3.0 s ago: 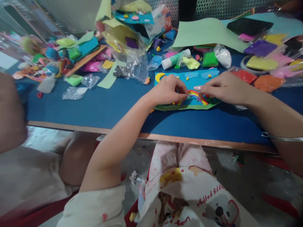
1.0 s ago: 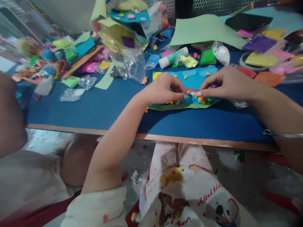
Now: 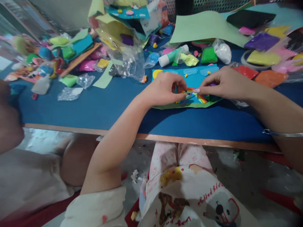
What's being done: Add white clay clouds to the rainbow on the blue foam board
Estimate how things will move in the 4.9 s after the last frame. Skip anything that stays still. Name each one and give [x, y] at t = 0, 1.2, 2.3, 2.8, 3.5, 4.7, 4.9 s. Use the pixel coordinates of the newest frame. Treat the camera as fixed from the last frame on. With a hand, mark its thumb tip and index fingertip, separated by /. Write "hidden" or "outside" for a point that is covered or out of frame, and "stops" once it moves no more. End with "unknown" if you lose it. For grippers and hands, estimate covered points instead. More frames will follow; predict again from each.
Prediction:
small purple clay lump: [213, 84] hidden [211, 91] [211, 91] [212, 88] [210, 89] [210, 90]
left hand: [184, 96]/[184, 92] [184, 93]/[189, 92] [181, 94]/[188, 90] [183, 94]/[188, 93] [179, 93]/[187, 91] [184, 94]/[190, 87] [184, 95]/[191, 94]
right hand: [192, 91]/[202, 97] [189, 90]/[209, 97] [193, 100]/[203, 103] [193, 102]/[203, 104] [195, 97]/[194, 94] [193, 100]/[199, 94] [194, 103]/[199, 96]

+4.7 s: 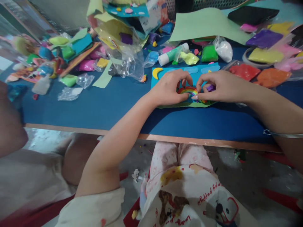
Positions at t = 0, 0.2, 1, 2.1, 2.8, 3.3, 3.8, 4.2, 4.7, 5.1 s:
small purple clay lump: [210, 88] [210, 89] [212, 86] [212, 85] [212, 84] [212, 83] [212, 82] [212, 76] [211, 70] [196, 60]
left hand: [184, 94]/[190, 87] [184, 94]/[191, 93] [191, 99]/[196, 99] [189, 115]/[192, 91] [191, 118]/[195, 90] [194, 127]/[200, 96] [197, 132]/[204, 98] [191, 109]/[192, 85] [191, 105]/[190, 81] [207, 78]/[205, 79]
right hand: [193, 99]/[199, 94] [194, 102]/[199, 96] [196, 98]/[201, 95] [196, 97]/[199, 94] [198, 95]/[201, 93] [198, 94]/[200, 92] [201, 91]/[200, 91] [204, 76]/[204, 72] [206, 75]/[200, 69] [197, 80]/[197, 55]

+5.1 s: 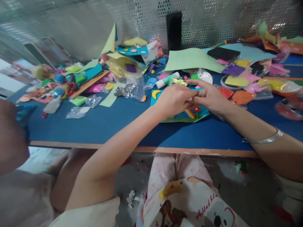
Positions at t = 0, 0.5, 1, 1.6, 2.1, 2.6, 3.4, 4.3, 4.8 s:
small purple clay lump: [183, 86] [162, 77] hidden hidden hidden hidden hidden hidden hidden
bag of purple clay: [234, 70] [234, 70] [223, 73] [197, 80] [178, 87] [178, 101] [187, 93] [182, 101] [224, 76]
left hand: [193, 99]/[192, 99] [157, 63]/[174, 78] [177, 77]/[179, 85] [190, 88]/[188, 85] [186, 88]/[188, 88] [188, 107]/[196, 89] [186, 97]/[194, 86] [187, 88]/[187, 90] [174, 78]/[175, 65]

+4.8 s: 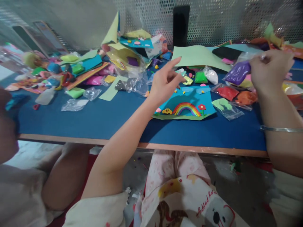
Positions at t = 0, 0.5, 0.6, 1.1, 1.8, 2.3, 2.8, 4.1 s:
bag of purple clay: [238, 73] [241, 79] stops
bag of white clay: [212, 76] [209, 78] [214, 75] [212, 80] [211, 88] [204, 87] [206, 92] [217, 89]
left hand: [183, 73]/[183, 60] [183, 85]/[188, 81] [185, 84]/[189, 80] [189, 84]/[195, 83] [202, 95]/[194, 92] [190, 87]/[182, 92] [193, 88]/[197, 88] [207, 109]/[211, 97]
right hand: [250, 62]/[251, 58] [213, 86]/[216, 76] [215, 85]/[218, 70] [206, 92]/[206, 75] [202, 95]/[199, 80] [202, 95]/[200, 83] [192, 96]/[191, 89] [199, 95]/[204, 69]

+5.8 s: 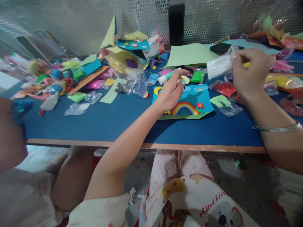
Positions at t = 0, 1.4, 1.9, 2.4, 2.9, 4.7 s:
small white clay piece: [183, 82] hidden [189, 84] [189, 79] [188, 75] hidden
left hand: [184, 77]/[188, 74] [196, 85]/[187, 96] [196, 86]/[187, 88] [186, 81]/[192, 81] [186, 81]/[191, 80] [203, 98]/[212, 90]
right hand: [231, 57]/[225, 60] [200, 70]/[209, 82] [201, 70]/[204, 82] [202, 73]/[207, 78] [213, 58]/[218, 79] unknown

